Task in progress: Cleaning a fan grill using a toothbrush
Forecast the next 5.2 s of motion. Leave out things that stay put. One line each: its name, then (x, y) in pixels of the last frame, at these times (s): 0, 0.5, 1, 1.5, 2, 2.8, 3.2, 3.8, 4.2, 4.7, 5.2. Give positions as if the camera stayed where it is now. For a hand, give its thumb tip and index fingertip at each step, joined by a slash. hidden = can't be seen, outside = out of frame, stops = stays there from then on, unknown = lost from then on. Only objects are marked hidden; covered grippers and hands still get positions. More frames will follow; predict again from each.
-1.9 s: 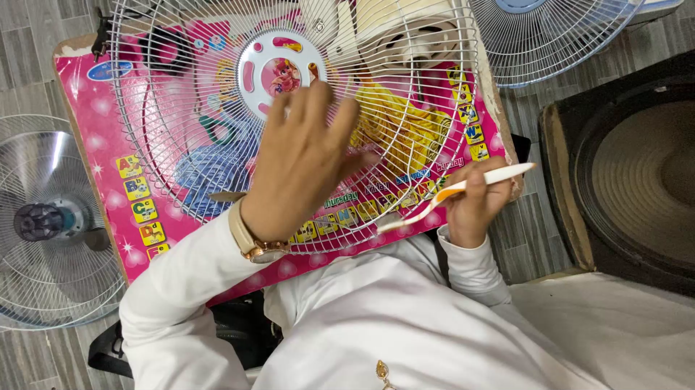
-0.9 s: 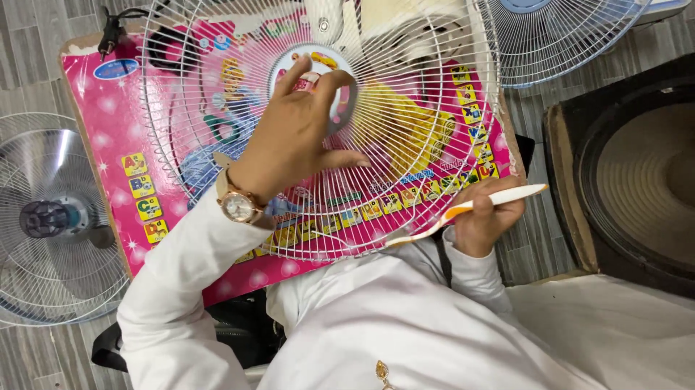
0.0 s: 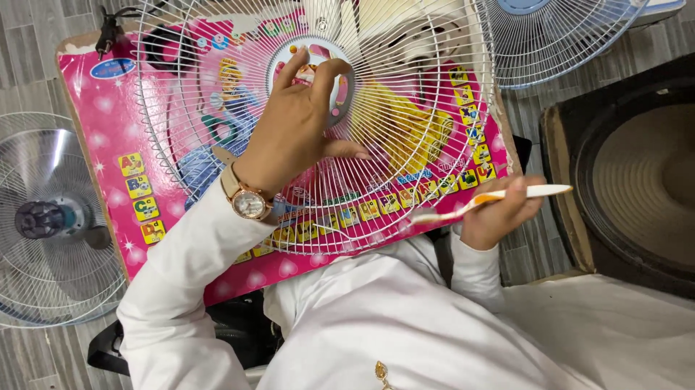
white and orange toothbrush: (491, 197) (475, 204) (477, 205) (459, 212) (460, 213) (465, 211) (486, 192) (472, 200) (462, 205) (493, 185) (488, 177)
right hand: (521, 181)/(515, 190) (499, 187)/(500, 191) (503, 190)/(500, 194) (487, 199)/(487, 198) (486, 198)/(494, 186) (487, 196)/(488, 200) (517, 176)/(507, 177) (493, 184)/(492, 186) (484, 187)/(490, 190) (527, 169)/(509, 180) (512, 154)/(526, 161)

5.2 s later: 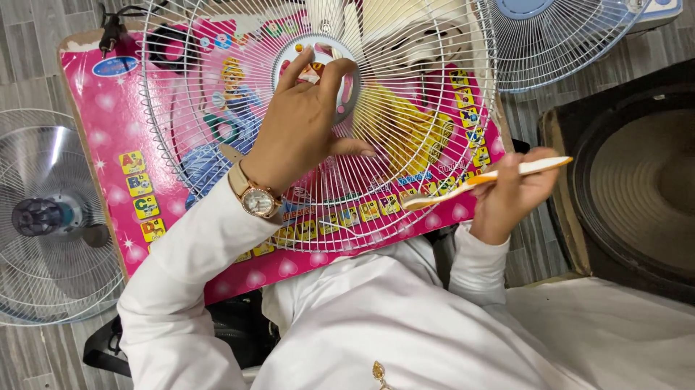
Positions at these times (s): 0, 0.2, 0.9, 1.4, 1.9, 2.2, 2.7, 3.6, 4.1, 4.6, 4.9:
white and orange toothbrush: (488, 178) (479, 184) (488, 161) (495, 161) (434, 211) (442, 206) (500, 186) (485, 193) (452, 212) (469, 205) (473, 207)
right hand: (512, 155)/(525, 163) (499, 163)/(511, 171) (521, 144)/(526, 157) (530, 147)/(527, 160) (449, 202)/(468, 203) (457, 190)/(470, 196) (532, 172)/(537, 175) (502, 173)/(509, 183) (470, 192)/(476, 201) (485, 185)/(493, 194) (497, 186)/(503, 197)

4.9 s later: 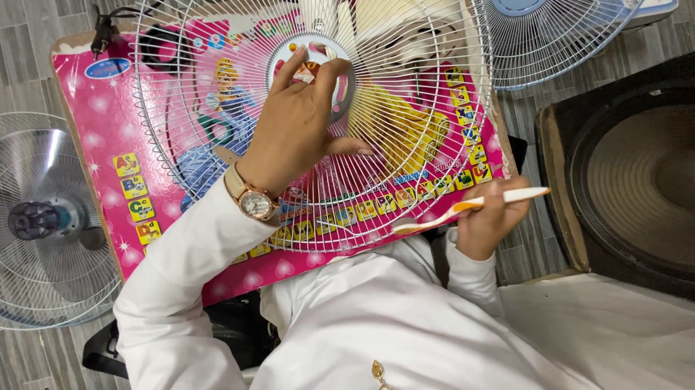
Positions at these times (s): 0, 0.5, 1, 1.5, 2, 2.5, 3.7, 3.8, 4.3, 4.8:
white wire fan grill: (311, 78) (312, 78) (307, 76) (311, 78) (309, 78) (310, 77) (323, 67) (326, 68) stops
white and orange toothbrush: (470, 205) (443, 218) (445, 214) (478, 200) (488, 193) (458, 204) (457, 195) (499, 185) (475, 173) (491, 157)
left hand: (371, 160)/(344, 68) (371, 161)/(346, 67) (366, 159)/(341, 65) (369, 158)/(344, 70) (370, 161)/(343, 68) (369, 160)/(343, 66) (376, 235)/(415, 133) (371, 233)/(418, 134) (364, 230)/(419, 136) (366, 230)/(416, 135)
right hand: (494, 183)/(500, 194) (459, 204)/(466, 209) (465, 199)/(471, 204) (504, 180)/(511, 189) (514, 176)/(516, 180) (479, 187)/(483, 193) (475, 177)/(482, 184) (518, 170)/(530, 171) (493, 152)/(513, 158) (515, 137)/(520, 142)

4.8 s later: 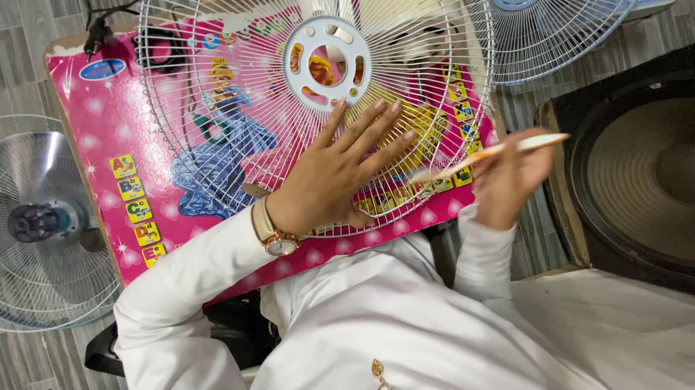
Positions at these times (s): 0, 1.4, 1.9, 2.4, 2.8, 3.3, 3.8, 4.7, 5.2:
white wire fan grill: (327, 65) (325, 63) (332, 65) (331, 64) (330, 61) (331, 61) (329, 62) (319, 61) (280, 64)
white and orange toothbrush: (489, 153) (434, 180) (484, 167) (461, 175) (485, 171) (475, 177) (466, 179) (468, 187) (425, 233)
left hand: (365, 228)/(413, 132) (367, 227)/(400, 116) (367, 228)/(405, 120) (376, 225)/(405, 118) (371, 224)/(403, 119) (370, 225)/(406, 119) (370, 228)/(405, 119) (343, 267)/(358, 212) (332, 278)/(351, 232)
right hand: (513, 132)/(517, 137) (445, 162)/(465, 169) (508, 147)/(519, 156) (482, 152)/(491, 164) (505, 151)/(519, 160) (493, 163)/(493, 164) (479, 162)/(488, 167) (475, 168)/(472, 148) (434, 204)/(419, 208)

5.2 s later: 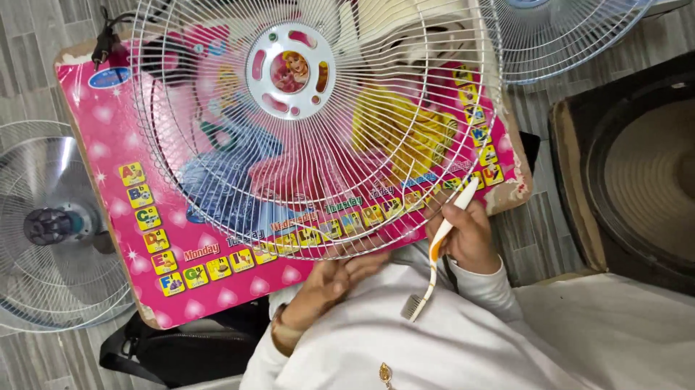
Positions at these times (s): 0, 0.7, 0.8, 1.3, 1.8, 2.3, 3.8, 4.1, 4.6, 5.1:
white and orange toothbrush: (439, 241) (461, 220) (488, 203) (451, 224) (475, 222) (479, 216) (435, 229) (441, 226) (469, 216) (470, 211)
left hand: (344, 288)/(363, 240) (354, 258)/(352, 232) (354, 258)/(353, 241) (347, 263)/(338, 259) (330, 261)/(337, 230) (327, 255)/(348, 226) (321, 257)/(335, 231) (324, 259)/(339, 230) (330, 259)/(343, 234) (332, 258)/(349, 229)
right hand: (447, 210)/(432, 215) (482, 216)/(488, 213) (518, 187)/(530, 180) (472, 221)/(487, 204) (500, 198)/(516, 191) (521, 193)/(524, 202) (452, 210)/(467, 217) (468, 206)/(487, 215) (508, 204)/(512, 214) (506, 202)/(509, 202)

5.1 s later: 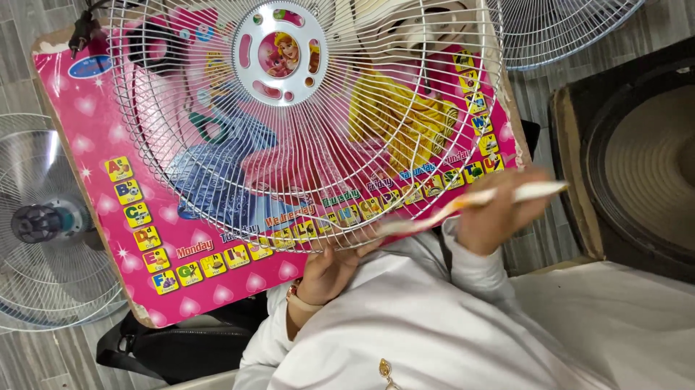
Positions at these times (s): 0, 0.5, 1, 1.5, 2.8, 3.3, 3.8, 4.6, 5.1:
white wire fan grill: (279, 54) (256, 54) (256, 55) (255, 51) (257, 53) stops
white and orange toothbrush: (471, 199) (446, 210) (473, 186) (438, 201) (488, 175) (438, 204) (495, 169) (447, 202) (492, 178)
left hand: (330, 249)/(347, 219) (304, 255)/(318, 218) (327, 247)/(337, 231) (326, 246)/(337, 230) (330, 247)/(342, 227) (331, 248)/(345, 224) (329, 247)/(344, 225) (326, 246)/(333, 234) (326, 247)/(337, 232)
right hand: (509, 190)/(512, 189) (469, 192)/(483, 197) (519, 166)/(514, 176) (469, 185)/(475, 195) (534, 156)/(520, 168) (462, 183)/(472, 193) (543, 155)/(535, 152) (459, 181)/(485, 181) (539, 157)/(530, 167)

